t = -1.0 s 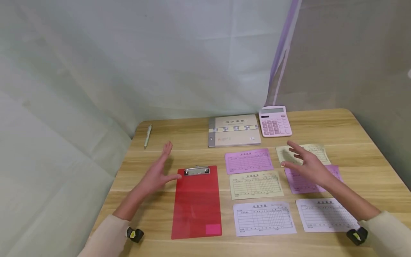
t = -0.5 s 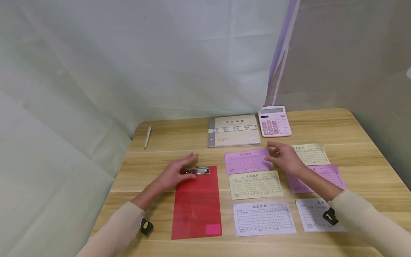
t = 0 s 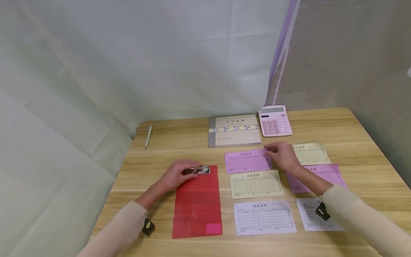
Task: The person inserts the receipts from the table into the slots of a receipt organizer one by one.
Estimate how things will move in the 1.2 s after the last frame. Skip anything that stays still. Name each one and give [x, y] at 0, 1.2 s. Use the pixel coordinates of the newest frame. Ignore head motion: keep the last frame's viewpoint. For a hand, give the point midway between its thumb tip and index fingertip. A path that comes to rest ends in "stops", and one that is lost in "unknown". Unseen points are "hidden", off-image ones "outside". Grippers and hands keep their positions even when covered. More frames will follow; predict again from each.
pink receipt: [249, 161] [231, 156]
right hand: [259, 150] [243, 141]

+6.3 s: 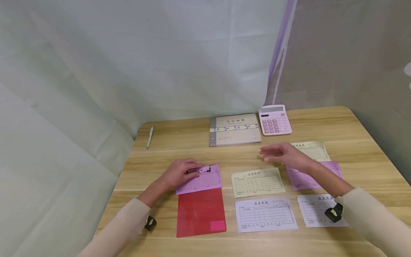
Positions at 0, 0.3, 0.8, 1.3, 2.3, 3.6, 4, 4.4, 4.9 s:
yellow receipt: [258, 183] [258, 183] [258, 183] [258, 179] [239, 177] [200, 189] [201, 188] [199, 186] [197, 180]
right hand: [256, 154] [262, 163] [263, 169] [264, 166] [249, 163] [206, 172] stops

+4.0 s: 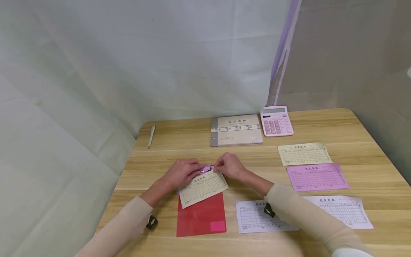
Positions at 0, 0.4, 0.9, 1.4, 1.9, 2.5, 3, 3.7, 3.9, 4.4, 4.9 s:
yellow receipt: [203, 188] [202, 187] [200, 181] stops

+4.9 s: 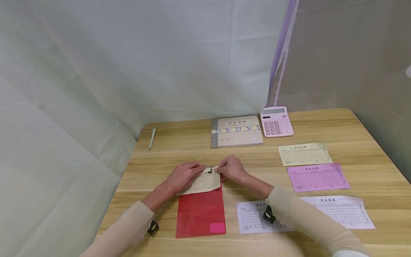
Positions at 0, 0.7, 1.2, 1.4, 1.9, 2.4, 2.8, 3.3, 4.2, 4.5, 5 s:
white receipt: [263, 218] [263, 218] [263, 218] [263, 218] [263, 218] [269, 215] [257, 198] [252, 193] [220, 186] [216, 185] [204, 186]
right hand: [209, 171] [215, 165] [247, 173] [261, 183] [273, 203] [272, 200] [266, 188] [261, 182] [227, 171] [222, 169] [211, 173]

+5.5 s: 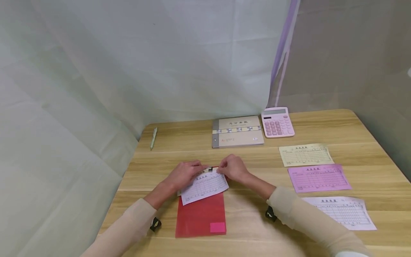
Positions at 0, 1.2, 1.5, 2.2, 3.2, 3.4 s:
right hand: [211, 172] [210, 171] [210, 171] [211, 167] [212, 170] [219, 163]

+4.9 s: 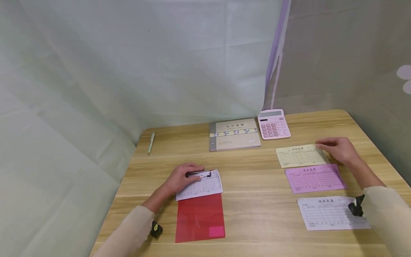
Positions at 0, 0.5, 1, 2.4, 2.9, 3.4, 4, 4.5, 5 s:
yellow receipt: [302, 156] [304, 153] [290, 140] [225, 194] [210, 193] [206, 193] [202, 193] [201, 190] [199, 186]
right hand: [312, 143] [315, 138] [302, 125] [230, 173] [216, 176] [212, 176] [209, 176] stops

